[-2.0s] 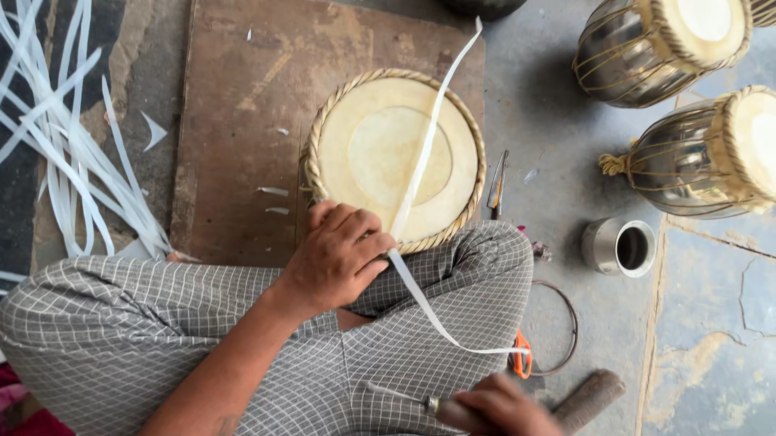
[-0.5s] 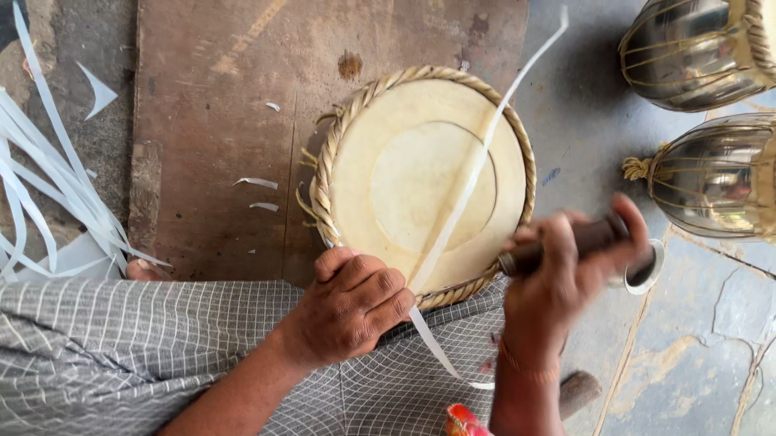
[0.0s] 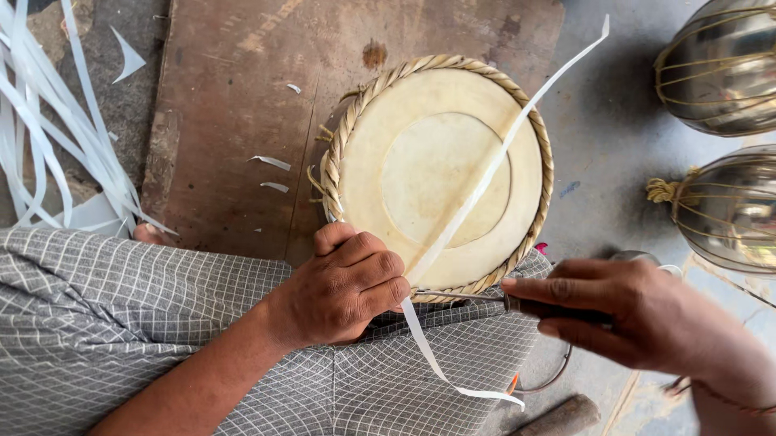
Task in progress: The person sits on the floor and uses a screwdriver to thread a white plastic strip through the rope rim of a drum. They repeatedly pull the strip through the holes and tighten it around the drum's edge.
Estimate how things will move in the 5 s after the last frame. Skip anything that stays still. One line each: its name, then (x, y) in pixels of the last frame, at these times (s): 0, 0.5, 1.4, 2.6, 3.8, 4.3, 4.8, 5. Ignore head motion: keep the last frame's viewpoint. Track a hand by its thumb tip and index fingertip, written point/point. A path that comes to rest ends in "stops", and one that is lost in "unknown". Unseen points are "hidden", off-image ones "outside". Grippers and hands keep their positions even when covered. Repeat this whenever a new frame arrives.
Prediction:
metal drum with cream skin and braided rim: (436, 179) (430, 181) (438, 231) (416, 262) (430, 239) (435, 240) (437, 229) (438, 227)
screwdriver with dark wooden handle: (515, 304) (490, 347) (413, 359) outside (397, 374) (395, 368) (408, 367) outside
white plastic strip: (421, 266) (419, 267) (433, 300) (476, 370) (408, 323) (407, 323) (407, 328) (401, 338)
left hand: (409, 307)/(401, 298) (410, 304)/(403, 298) (413, 325)/(408, 314) (428, 435)/(426, 418) (407, 290)/(386, 296) (395, 283)/(378, 289) (408, 294)/(398, 284) (399, 292)/(385, 284)
right hand: (546, 330)/(506, 282) (501, 383)/(492, 328) (414, 382)/(420, 330) outside/(475, 435) (398, 394)/(410, 348) (391, 385)/(394, 338) (385, 385)/(397, 354) outside

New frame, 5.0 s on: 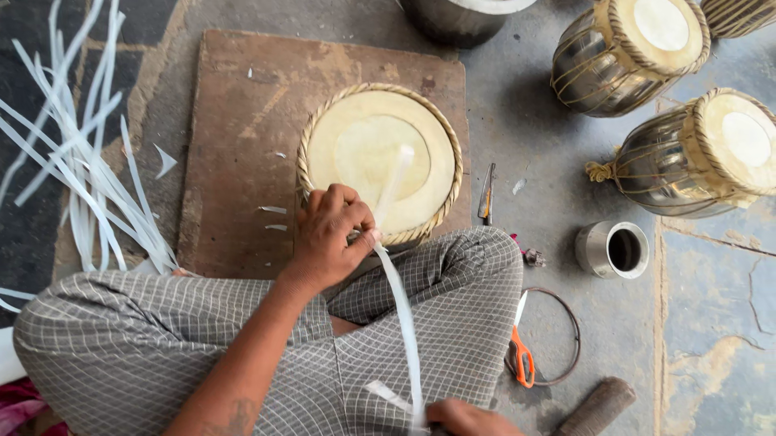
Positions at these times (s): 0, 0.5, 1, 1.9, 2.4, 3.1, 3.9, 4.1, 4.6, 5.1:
metal drum with cream skin and braided rim: (380, 167) (379, 167) (378, 162) (385, 155) (382, 156) (365, 156) (342, 131) (337, 128) (334, 118) (336, 116)
screwdriver with dark wooden handle: (430, 424) (403, 385) (403, 385) (403, 385) (403, 385) (408, 396) (409, 169) (398, 158) (402, 157) (405, 158)
white plastic strip: (395, 285) (390, 264) (395, 257) (400, 272) (394, 277) (408, 230) (356, 81) (355, 65) (359, 84) (363, 85)
left hand: (377, 235)/(365, 230) (380, 244)/(374, 238) (386, 242)/(380, 234) (370, 262)/(359, 242) (366, 261)/(360, 240) (382, 221)/(356, 205) (355, 89)/(338, 105) (357, 87)/(341, 103) (385, 124)/(349, 102) (386, 126)/(350, 105)
right hand: (433, 418)/(425, 410) (402, 247)/(391, 263) (412, 254)/(407, 272) (516, 374)/(505, 377) (396, 275)/(401, 292) (444, 403)/(418, 381) (425, 211)/(432, 168) (417, 202)/(424, 160) (420, 199)/(426, 160) (424, 202)/(430, 161)

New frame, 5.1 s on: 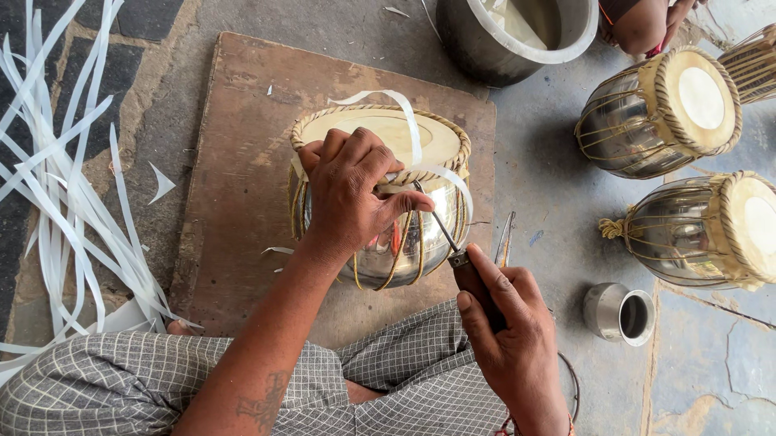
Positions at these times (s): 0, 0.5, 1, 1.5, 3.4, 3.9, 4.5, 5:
metal drum with cream skin and braided rim: (383, 194) (386, 200) (386, 197) (386, 197) (378, 294) (391, 295) (390, 308) (399, 304)
screwdriver with dark wooden handle: (461, 263) (468, 253) (470, 256) (454, 266) outside stops
white plastic strip: (417, 155) (416, 162) (430, 165) (428, 172) (490, 400) (452, 366) (533, 294) (394, 335)
left hand: (437, 210)/(396, 171) (431, 220)/(391, 178) (432, 228)/(396, 185) (432, 232)/(394, 188) (401, 319)/(395, 313) (412, 328)/(414, 317) (428, 314)/(419, 314) (444, 350)/(438, 334)
right hand: (462, 298)/(476, 252) (484, 274)/(472, 237) (496, 278)/(474, 244) (460, 291)/(461, 252) outside (537, 419)/(533, 377) (569, 421)/(553, 406) (447, 347)/(454, 336)

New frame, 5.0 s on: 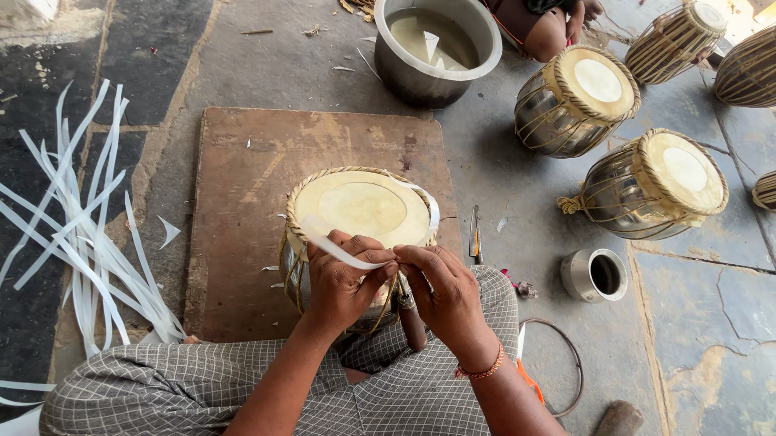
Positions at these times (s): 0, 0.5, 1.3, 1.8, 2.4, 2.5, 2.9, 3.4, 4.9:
metal drum with cream skin and braided rim: (360, 240) (362, 237) (358, 238) (352, 234) (361, 238) (364, 235) (364, 236) (363, 223) (361, 224)
screwdriver with dark wooden handle: (407, 309) (402, 308) (402, 315) (416, 420) outside outside outside outside (519, 253)
white plastic strip: (361, 262) (361, 243) (373, 229) (408, 238) (398, 266) (396, 270) (404, 286) (411, 280) (391, 287)
left hand: (401, 266)/(395, 258) (386, 254)/(381, 250) (392, 249)/(377, 237) (386, 245)/(385, 240) (380, 267)/(380, 260) (382, 268)/(376, 258) (387, 282)/(382, 256) (386, 276)/(381, 262) (389, 267)/(378, 265)
right hand: (402, 264)/(401, 249) (389, 337)/(413, 319) (386, 335)/(397, 305) (424, 411)/(421, 382) (395, 305)/(405, 315) (414, 377)/(429, 379) (406, 323)/(417, 309) (390, 303)/(403, 299) (607, 224)/(587, 198)

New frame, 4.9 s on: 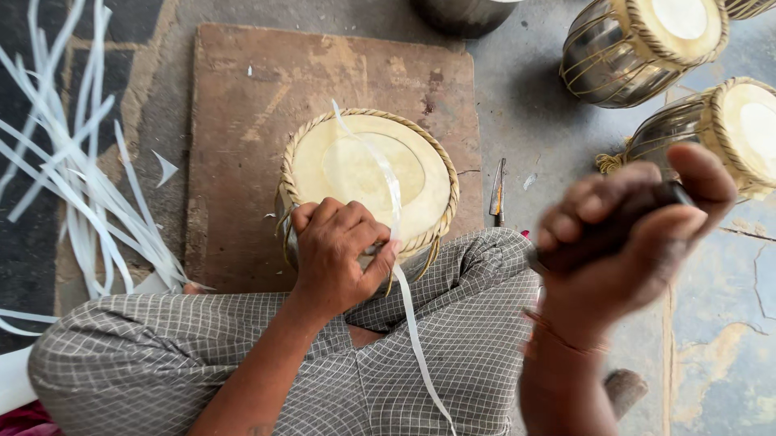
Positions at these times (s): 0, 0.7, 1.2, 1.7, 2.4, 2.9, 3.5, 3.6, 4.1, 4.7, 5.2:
metal drum with cream skin and braided rim: (369, 194) (370, 170) (360, 188) (361, 190) (358, 194) (346, 207) (356, 202) (355, 202) (361, 206) (367, 194) (362, 196)
screwdriver with dark wooden handle: (558, 254) (449, 176) (474, 270) (480, 283) (462, 287) (385, 310) (417, 329) stops
white plastic strip: (399, 266) (403, 243) (401, 262) (401, 260) (397, 257) (390, 273) (423, 301) (449, 315) (355, 243) stops
left hand: (398, 245)/(386, 242) (408, 250)/(395, 232) (407, 255)/(392, 239) (408, 255)/(389, 242) (401, 252)/(378, 241) (379, 246)/(373, 241) (377, 260)/(379, 248) (377, 256)/(377, 245) (377, 264)/(375, 238) (383, 256)/(380, 254) (387, 253)/(378, 251)
right hand: (683, 232)/(654, 192) (427, 200)/(431, 161) (516, 310)/(480, 260) (512, 321)/(489, 269) (475, 318)/(474, 270) (400, 325)/(401, 292) (472, 352)/(458, 353) (536, 382)/(520, 379) (386, 259)/(387, 251) (392, 262)/(406, 244) (418, 277)/(420, 267)

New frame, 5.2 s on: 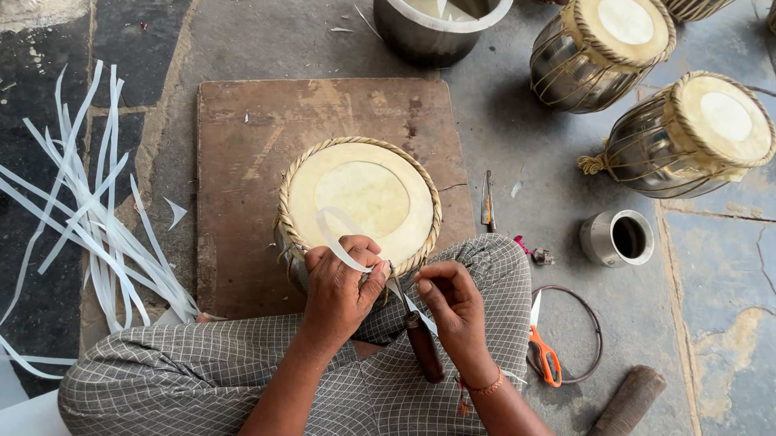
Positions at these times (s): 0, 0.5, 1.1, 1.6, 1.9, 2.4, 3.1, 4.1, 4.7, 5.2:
metal drum with cream skin and braided rim: (359, 216) (358, 215) (361, 211) (369, 213) (365, 215) (369, 208) (363, 201) (365, 203) (353, 213) (346, 193)
screwdriver with dark wooden handle: (416, 327) (407, 329) (466, 412) (418, 421) (418, 421) (418, 421) (418, 421) (418, 421) (476, 288) (372, 197)
white plastic strip: (354, 263) (375, 262) (409, 324) (412, 316) (404, 304) (402, 315) (412, 301) (416, 329) (390, 350) (372, 307)
left hand: (388, 266)/(379, 266) (398, 266)/(384, 265) (399, 276)/(394, 265) (393, 287)/(395, 271) (385, 284)/(394, 278) (394, 287)/(393, 265) (390, 277)/(396, 276) (387, 289)/(384, 275) (352, 260)/(359, 248) (349, 249)/(353, 228)
right hand: (423, 287)/(423, 277) (397, 331)/(401, 315) (454, 410)/(443, 385) (427, 373)/(434, 365) (400, 341)/(395, 341) (403, 308)/(413, 302) (424, 291)/(427, 293) (433, 352)/(446, 322) (518, 256)/(496, 233) (403, 150)/(398, 147)

